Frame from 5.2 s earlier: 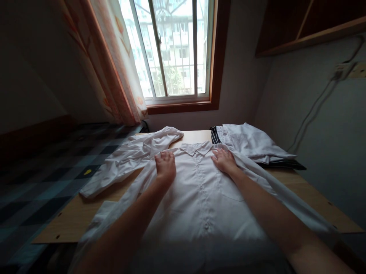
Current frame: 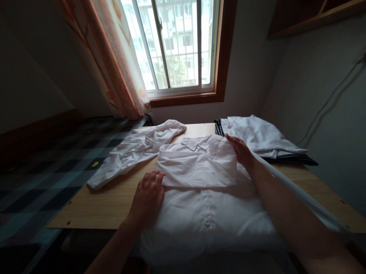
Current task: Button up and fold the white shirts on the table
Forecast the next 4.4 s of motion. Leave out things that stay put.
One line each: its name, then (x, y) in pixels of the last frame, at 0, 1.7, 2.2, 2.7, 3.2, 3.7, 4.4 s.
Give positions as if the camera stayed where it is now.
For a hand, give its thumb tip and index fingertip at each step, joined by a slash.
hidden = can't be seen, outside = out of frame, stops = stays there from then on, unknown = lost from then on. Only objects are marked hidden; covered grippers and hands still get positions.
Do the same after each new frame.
left hand: (160, 186)/(165, 176) (151, 188)/(161, 173) (152, 188)/(161, 173) (150, 187)/(157, 172) (148, 187)/(151, 176) (148, 185)/(154, 173) (151, 184)/(157, 174)

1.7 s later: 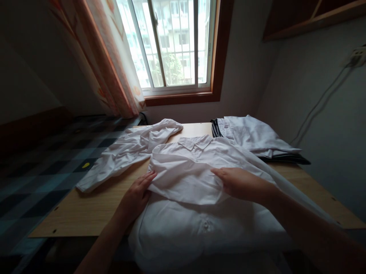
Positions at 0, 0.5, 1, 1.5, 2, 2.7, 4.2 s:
left hand: (147, 190)/(158, 175) (147, 190)/(157, 174) (145, 189)/(153, 174) (143, 189)/(146, 177) (144, 187)/(150, 175) (146, 186)/(153, 176) (151, 166)/(154, 167)
right hand: (217, 186)/(206, 180) (281, 205)/(262, 197) (179, 159)/(181, 157) (153, 150)/(158, 152) (159, 147)/(161, 149) (186, 150)/(190, 153) (214, 169)/(218, 171)

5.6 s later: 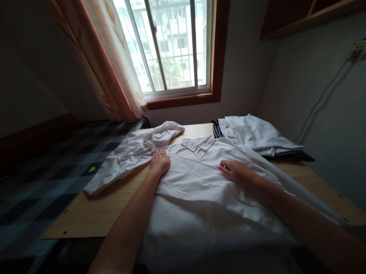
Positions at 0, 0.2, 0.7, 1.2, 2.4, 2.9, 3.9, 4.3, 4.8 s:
left hand: (167, 156)/(165, 151) (167, 155)/(165, 150) (168, 155)/(165, 150) (168, 155)/(165, 149) (170, 163)/(171, 156) (169, 163)/(167, 156) (168, 163)/(167, 157) (181, 167)/(181, 159) (187, 178)/(187, 166)
right hand: (219, 167)/(224, 172) (231, 175)/(242, 179) (251, 185)/(257, 189) (266, 192)/(270, 194) (167, 178)/(172, 163) (180, 186)/(181, 172) (247, 207)/(243, 189) (256, 211)/(250, 191) (255, 212)/(250, 192)

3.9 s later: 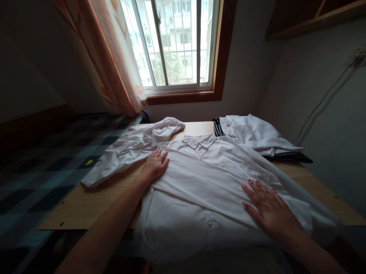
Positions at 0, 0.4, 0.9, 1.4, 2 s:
left hand: (168, 159)/(166, 152) (181, 163)/(181, 155) (187, 174)/(187, 163) (175, 159)/(171, 151) (164, 152)/(161, 145)
right hand: (246, 204)/(242, 186) (253, 208)/(249, 189) stops

